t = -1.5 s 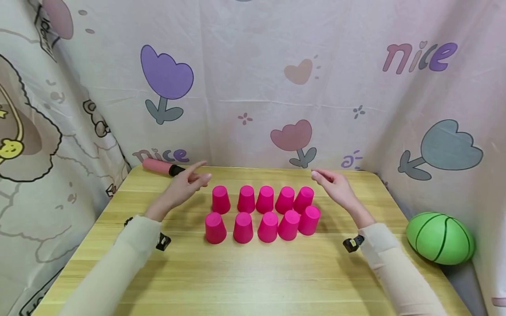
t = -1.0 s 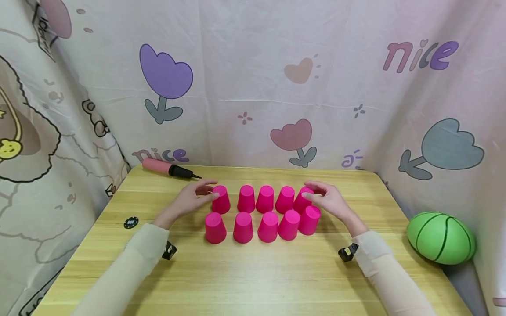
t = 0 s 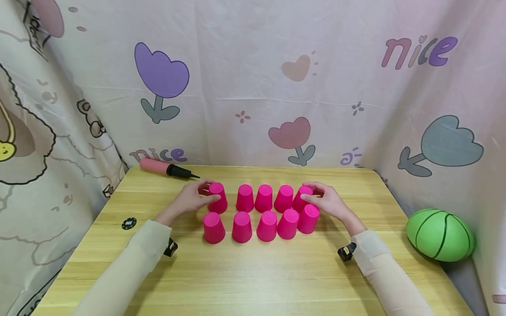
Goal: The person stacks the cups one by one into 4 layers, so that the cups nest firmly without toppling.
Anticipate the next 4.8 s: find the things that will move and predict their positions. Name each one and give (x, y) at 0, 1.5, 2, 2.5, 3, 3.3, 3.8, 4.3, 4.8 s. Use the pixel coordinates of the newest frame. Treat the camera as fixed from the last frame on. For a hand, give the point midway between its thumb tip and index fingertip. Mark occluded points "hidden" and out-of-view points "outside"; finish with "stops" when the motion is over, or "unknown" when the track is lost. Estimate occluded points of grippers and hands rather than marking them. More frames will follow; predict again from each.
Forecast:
pink plastic cup: (217, 197) (238, 157) (244, 164) (244, 169) stops
pink plastic cup: (302, 197) (302, 198) (303, 197) (303, 198) (303, 197) (303, 197) (304, 192) (291, 171) (273, 165)
left hand: (211, 192) (233, 152) (237, 160) (239, 166) (239, 164) (235, 159) (219, 164) (211, 193) (205, 217)
right hand: (299, 191) (298, 192) (298, 192) (298, 192) (299, 191) (300, 191) (301, 185) (289, 164) (268, 157)

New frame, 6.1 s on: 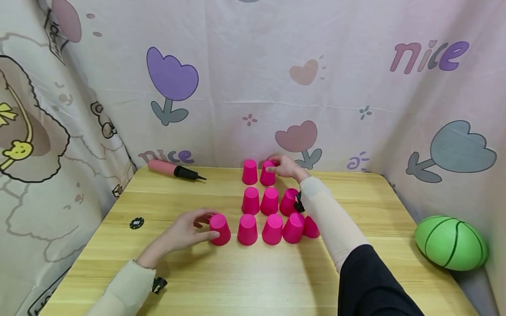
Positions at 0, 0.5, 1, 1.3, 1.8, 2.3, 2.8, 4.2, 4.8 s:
pink plastic cup: (220, 229) (220, 229) (221, 209) (225, 195) (229, 178) (233, 172) stops
pink plastic cup: (311, 228) (311, 228) (311, 228) (311, 228) (311, 228) (311, 228) (314, 222) (315, 222) (316, 218)
left hand: (214, 227) (214, 225) (215, 204) (219, 190) (224, 172) (227, 166) (226, 164) (226, 167) (224, 163)
right hand: (261, 166) (263, 165) (278, 157) (289, 158) (302, 175) (309, 198) (313, 214) (314, 218) (315, 213)

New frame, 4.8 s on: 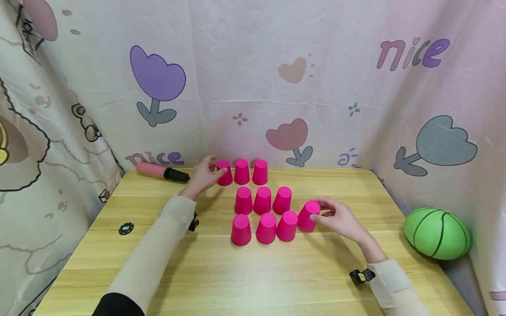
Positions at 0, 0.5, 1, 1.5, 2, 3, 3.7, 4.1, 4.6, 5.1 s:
pink plastic cup: (308, 216) (310, 197) (302, 181) (293, 175) (286, 174) (280, 174) stops
pink plastic cup: (241, 230) (241, 230) (241, 230) (241, 230) (242, 232) (242, 232) (240, 234) (228, 219) (221, 191) (225, 168)
left hand: (215, 163) (214, 171) (224, 195) (235, 218) (237, 227) (241, 231) (237, 233) (225, 215) (217, 186) (222, 164)
right hand: (307, 211) (308, 192) (302, 175) (291, 168) (283, 167) (277, 167) (278, 166) (285, 165) (291, 175) (295, 195)

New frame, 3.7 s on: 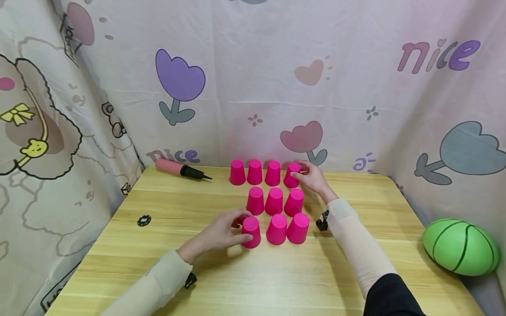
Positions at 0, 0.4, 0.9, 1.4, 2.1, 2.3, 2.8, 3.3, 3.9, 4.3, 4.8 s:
pink plastic cup: (251, 232) (240, 217) (234, 189) (238, 167) (241, 156) (242, 154) stops
pink plastic cup: (298, 228) (298, 228) (298, 228) (298, 228) (298, 228) (298, 228) (298, 228) (298, 228) (298, 227) (300, 228) (307, 215)
left hand: (248, 231) (237, 213) (230, 184) (235, 164) (237, 149) (238, 147) (241, 146) (242, 146) (241, 146) (239, 145) (228, 147)
right hand: (290, 168) (298, 167) (304, 177) (307, 196) (301, 220) (297, 223) (296, 224) (296, 224) (294, 225) (296, 224) (305, 210)

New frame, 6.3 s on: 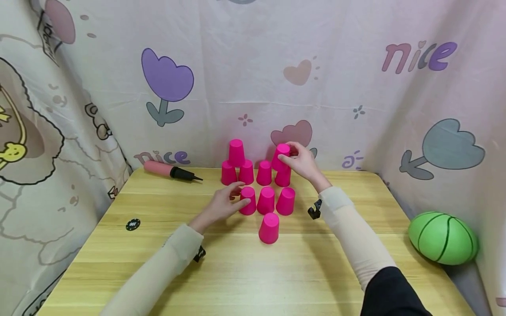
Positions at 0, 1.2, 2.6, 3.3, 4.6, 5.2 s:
pink plastic cup: (247, 201) (248, 200) (249, 183) (258, 152) stops
left hand: (242, 194) (245, 196) (244, 180) (253, 148) stops
right hand: (277, 151) (275, 148) (282, 185) (284, 194) (283, 194) unknown

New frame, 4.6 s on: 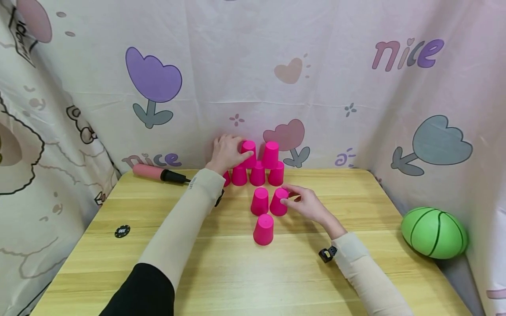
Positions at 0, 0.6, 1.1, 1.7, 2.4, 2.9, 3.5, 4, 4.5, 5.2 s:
pink plastic cup: (279, 202) (279, 202) (279, 201) (281, 195) (279, 161) (270, 145) (266, 137) (264, 134) stops
left hand: (243, 147) (244, 147) (244, 145) (233, 157) (246, 207) (254, 225) (264, 232) stops

